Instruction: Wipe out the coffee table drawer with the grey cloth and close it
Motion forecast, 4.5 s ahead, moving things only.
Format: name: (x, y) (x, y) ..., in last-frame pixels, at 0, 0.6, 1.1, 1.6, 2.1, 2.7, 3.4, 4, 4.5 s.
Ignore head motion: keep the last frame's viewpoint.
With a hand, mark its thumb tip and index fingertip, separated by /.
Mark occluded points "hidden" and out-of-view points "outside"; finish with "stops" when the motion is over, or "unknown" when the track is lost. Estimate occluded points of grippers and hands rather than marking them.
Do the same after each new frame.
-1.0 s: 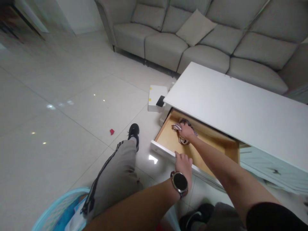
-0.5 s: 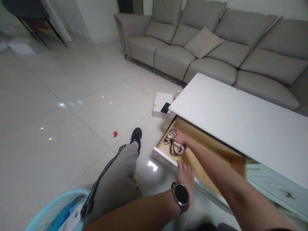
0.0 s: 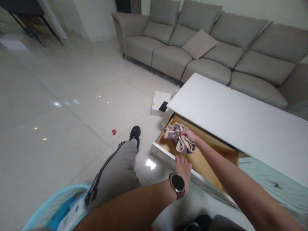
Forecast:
grey patterned cloth: (180, 138) (168, 146) (205, 170) (205, 175) (203, 173) (204, 173) (204, 173) (203, 172) (194, 163)
left hand: (187, 167)/(188, 165) (195, 178)/(200, 171) (185, 147)/(185, 145) unknown
right hand: (178, 135)/(176, 134) (171, 148)/(168, 147) (211, 177)/(205, 174) (216, 188)/(208, 181) (207, 185)/(205, 175) (207, 184)/(206, 173) (207, 184)/(207, 174) (209, 181)/(207, 177) (194, 167)/(191, 165)

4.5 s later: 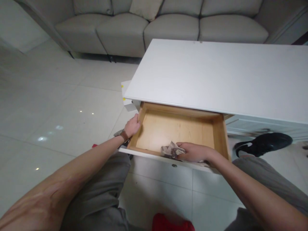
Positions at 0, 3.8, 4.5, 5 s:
grey patterned cloth: (174, 151) (174, 145) (160, 145) (184, 133)
right hand: (173, 157)/(172, 154) (174, 151)/(172, 152) (166, 153)/(161, 152) (186, 131)/(183, 131)

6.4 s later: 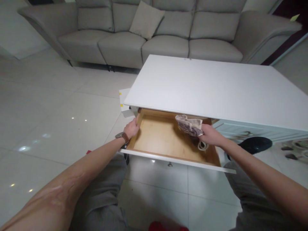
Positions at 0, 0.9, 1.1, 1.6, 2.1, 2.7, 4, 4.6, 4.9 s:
grey patterned cloth: (191, 128) (157, 123) (152, 124) (169, 132) (190, 135) (189, 131) (187, 144) (174, 141) (154, 127)
right hand: (196, 135)/(189, 132) (152, 127)/(149, 122) (145, 130)/(142, 126) (173, 141)/(163, 135) (193, 144)/(184, 134) (188, 139)/(182, 129) (191, 148)/(184, 141) (175, 138)/(173, 136) (154, 126)/(153, 120)

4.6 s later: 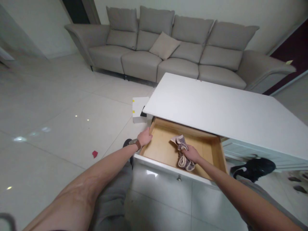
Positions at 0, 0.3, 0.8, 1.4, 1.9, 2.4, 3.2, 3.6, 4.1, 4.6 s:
grey patterned cloth: (183, 153) (165, 137) (155, 128) (195, 141) hidden hidden (181, 132) (205, 139) (189, 137) (161, 140)
right hand: (184, 150)/(181, 148) (166, 136)/(165, 130) (160, 129)/(153, 122) (200, 146)/(193, 138) unknown

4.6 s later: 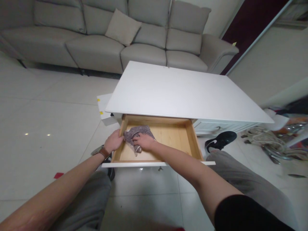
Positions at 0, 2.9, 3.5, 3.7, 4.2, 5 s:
grey patterned cloth: (138, 137) hidden (190, 128) (191, 135) (189, 132) (191, 155)

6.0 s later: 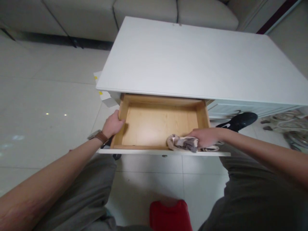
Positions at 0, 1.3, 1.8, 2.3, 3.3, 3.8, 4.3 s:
grey patterned cloth: (187, 143) (131, 126) (126, 139) (131, 136) (137, 131) (179, 113) (175, 114)
left hand: (123, 120)/(122, 115) (124, 119)/(121, 118) (113, 116)/(115, 117) (126, 121)/(123, 112) (122, 115)/(123, 113) (123, 116)/(123, 113) (124, 120)/(123, 114)
right hand: (195, 147)/(190, 148) (134, 132)/(127, 130) (134, 144)/(124, 147) unknown

